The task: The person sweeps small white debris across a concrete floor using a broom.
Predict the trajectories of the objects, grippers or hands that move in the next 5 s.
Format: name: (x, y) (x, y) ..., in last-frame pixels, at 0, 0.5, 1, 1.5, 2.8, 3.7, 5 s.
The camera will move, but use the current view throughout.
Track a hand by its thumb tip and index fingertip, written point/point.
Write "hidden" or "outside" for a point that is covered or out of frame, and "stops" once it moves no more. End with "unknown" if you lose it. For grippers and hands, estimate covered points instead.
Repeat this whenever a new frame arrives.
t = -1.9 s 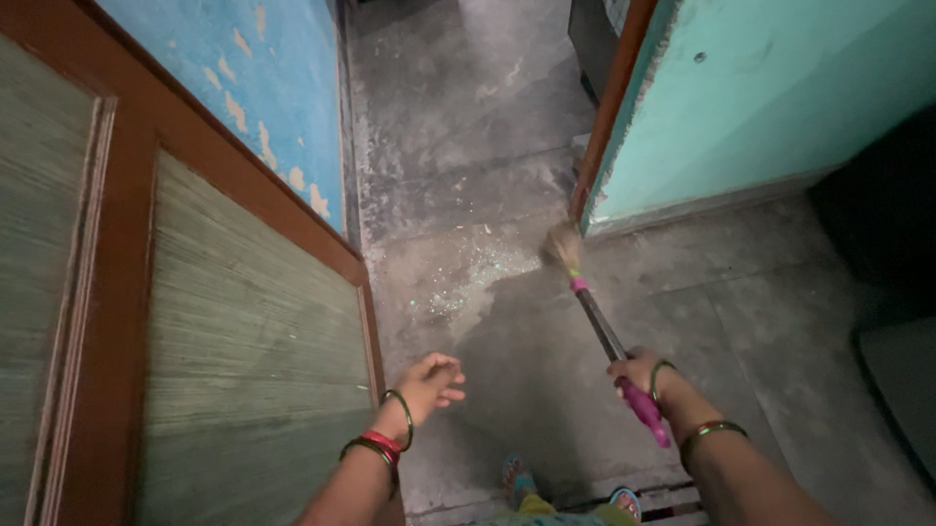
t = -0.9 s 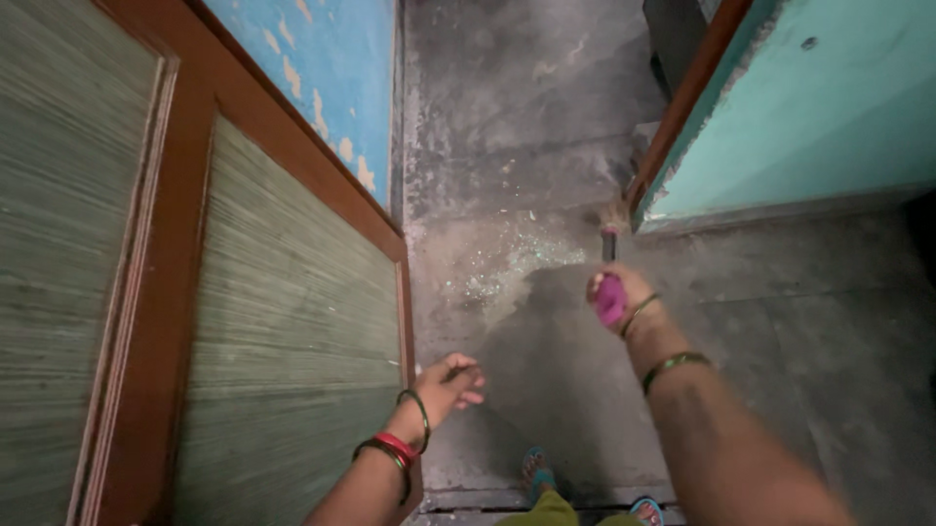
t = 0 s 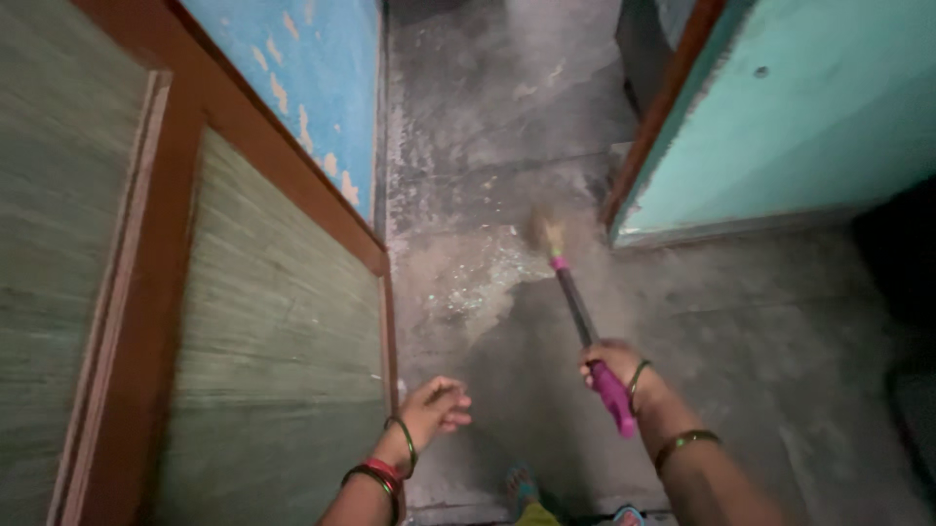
grass broom with black and pink handle: (573, 300) (657, 362) (609, 355) (600, 382) (635, 315) (601, 326) (577, 294)
left hand: (454, 390)/(461, 389) (505, 373)/(510, 371) (495, 374)/(501, 373) (484, 374)/(490, 373) (460, 374)/(465, 369) (479, 352)/(481, 350) (451, 361)/(454, 360)
right hand: (586, 351)/(586, 357) (617, 392)/(618, 400) (638, 437)/(644, 411) (629, 454)/(634, 444) (633, 368)/(637, 375) (701, 301)/(679, 286) (646, 260)/(646, 257)

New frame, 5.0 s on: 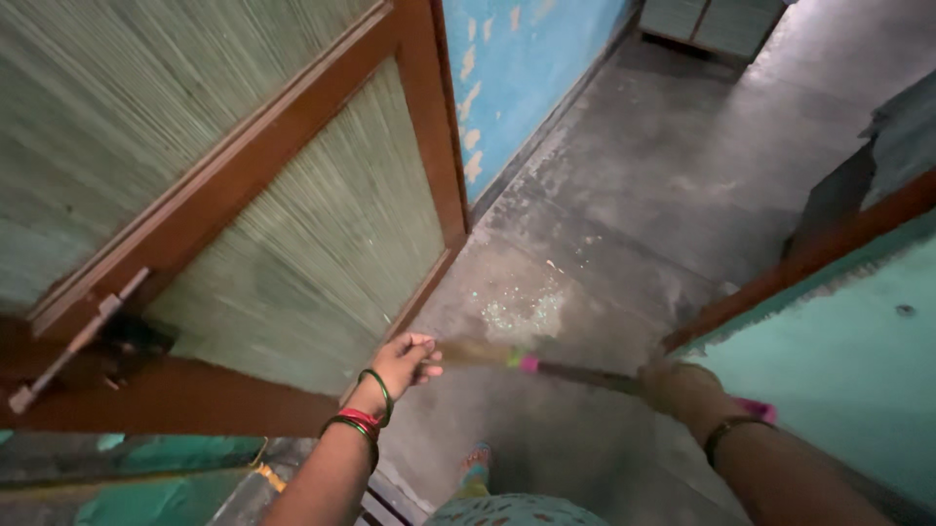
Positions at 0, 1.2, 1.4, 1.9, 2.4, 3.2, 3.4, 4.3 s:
grass broom with black and pink handle: (570, 373) (545, 259) (542, 243) (532, 216) (536, 226) (561, 220) (548, 244) (575, 379)
left hand: (427, 344)/(432, 345) (401, 299)/(408, 299) (418, 295)/(424, 294) (408, 293)/(414, 292) (407, 309)/(413, 306) (429, 298)/(435, 297) (432, 301)/(438, 301) (498, 329)/(502, 331)
right hand: (652, 390)/(655, 389) (604, 298)/(620, 288) (601, 274)/(609, 265) (591, 242)/(588, 228) (582, 236)/(584, 234) (607, 255)/(618, 248) (605, 272)/(613, 269) (667, 402)/(666, 399)

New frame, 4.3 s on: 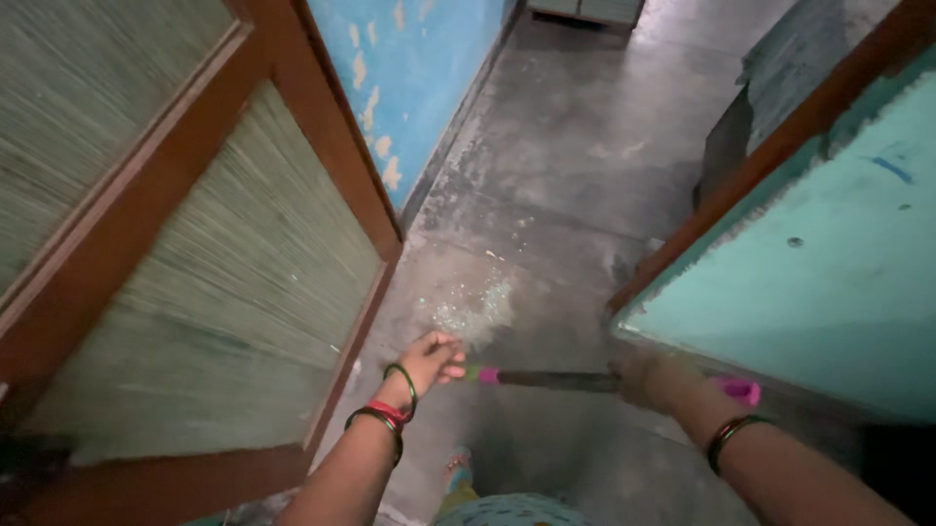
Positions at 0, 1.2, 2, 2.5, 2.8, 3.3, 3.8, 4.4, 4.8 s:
grass broom with black and pink handle: (538, 378) (648, 398) (652, 384) (597, 362) (624, 387) (622, 333) (570, 422) (575, 308) (536, 394)
left hand: (454, 345)/(459, 345) (486, 362)/(487, 361) (481, 370)/(482, 369) (479, 363)/(481, 361) (473, 360)/(475, 360) (481, 363)/(483, 363) (459, 364)/(461, 362) (440, 366)/(441, 366) (441, 358)/(443, 357)
right hand: (627, 382)/(625, 378) (746, 411)/(743, 398) (682, 439)/(695, 444) (684, 435)/(672, 407) (743, 412)/(718, 389) (710, 400)/(700, 380) (665, 430)/(664, 421) (654, 358)/(651, 352) (629, 398)/(625, 393)

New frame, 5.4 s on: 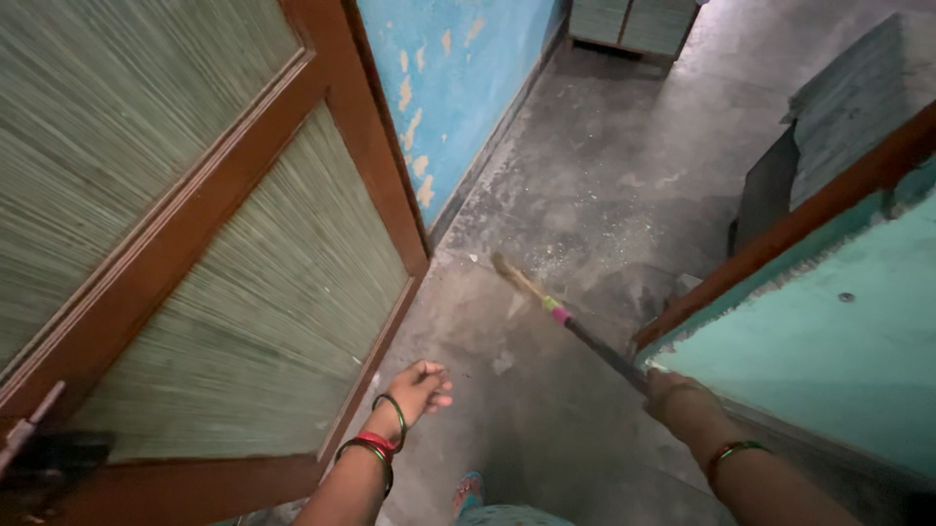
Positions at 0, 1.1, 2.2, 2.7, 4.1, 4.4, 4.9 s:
grass broom with black and pink handle: (588, 338) (526, 315) (479, 307) (481, 316) (548, 391) (611, 402) (616, 373)
left hand: (442, 373)/(444, 372) (393, 373)/(397, 373) (376, 371)/(383, 367) (390, 362)/(396, 360) (462, 378)/(467, 377) (488, 393)/(493, 389) (479, 408)/(483, 404)
right hand: (653, 401)/(657, 387) (571, 380)/(582, 365) (501, 356)/(512, 343) (498, 369)/(503, 364) (635, 450)/(625, 423) (714, 454)/(696, 426) (699, 451)/(690, 422)

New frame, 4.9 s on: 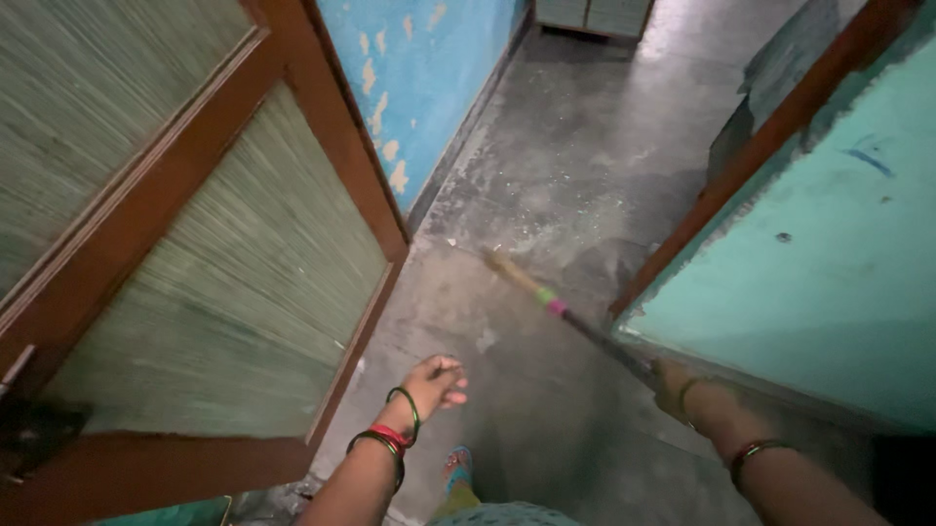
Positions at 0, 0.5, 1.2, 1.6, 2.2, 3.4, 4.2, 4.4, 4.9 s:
grass broom with black and pink handle: (585, 329) (579, 328) (562, 325) (549, 358) (513, 337) (428, 389) (473, 334) (513, 362) (485, 310)
left hand: (456, 371)/(460, 368) (464, 385)/(467, 383) (459, 370)/(463, 368) (384, 369)/(394, 363) (335, 359)/(345, 358) (299, 378)/(310, 378) (351, 357)/(360, 360) (336, 369)/(345, 371) (338, 359)/(347, 360)
right hand: (663, 392)/(655, 368) (636, 402)/(634, 381) (585, 392)/(587, 402) (513, 368)/(514, 374) (486, 382)/(486, 384) (396, 362)/(391, 365) (444, 360)/(446, 361) (480, 350)/(481, 353) (473, 359)/(472, 362)

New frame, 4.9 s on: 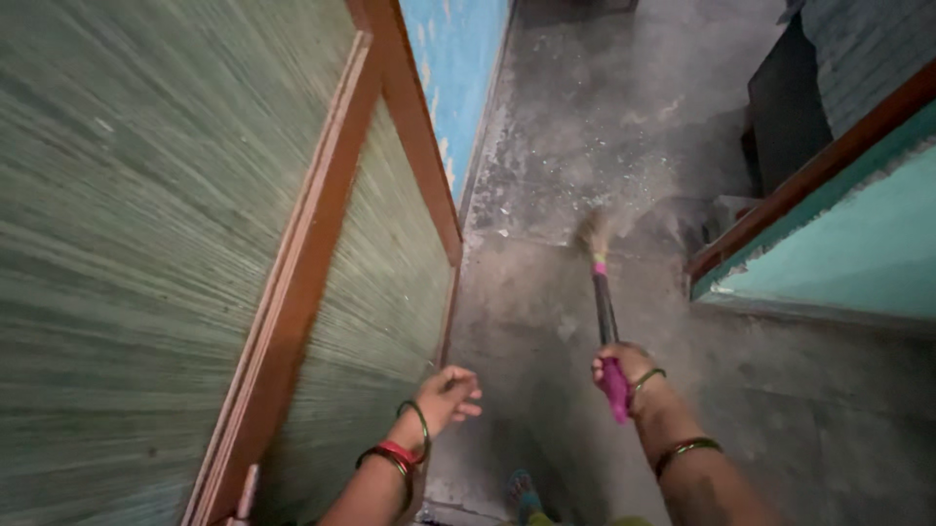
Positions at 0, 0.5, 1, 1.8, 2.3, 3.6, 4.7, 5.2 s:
grass broom with black and pink handle: (603, 298) (535, 323) (549, 318) (617, 334) (688, 446) outside outside outside
left hand: (470, 381)/(474, 379) (467, 382)/(471, 381) (453, 397)/(456, 395) (493, 405)/(495, 404) (555, 458)/(559, 453) outside outside (665, 455)/(662, 454)
right hand: (602, 352)/(602, 355) (561, 394)/(561, 376) (579, 389)/(582, 361) (689, 415)/(684, 385) outside/(793, 513) outside outside outside

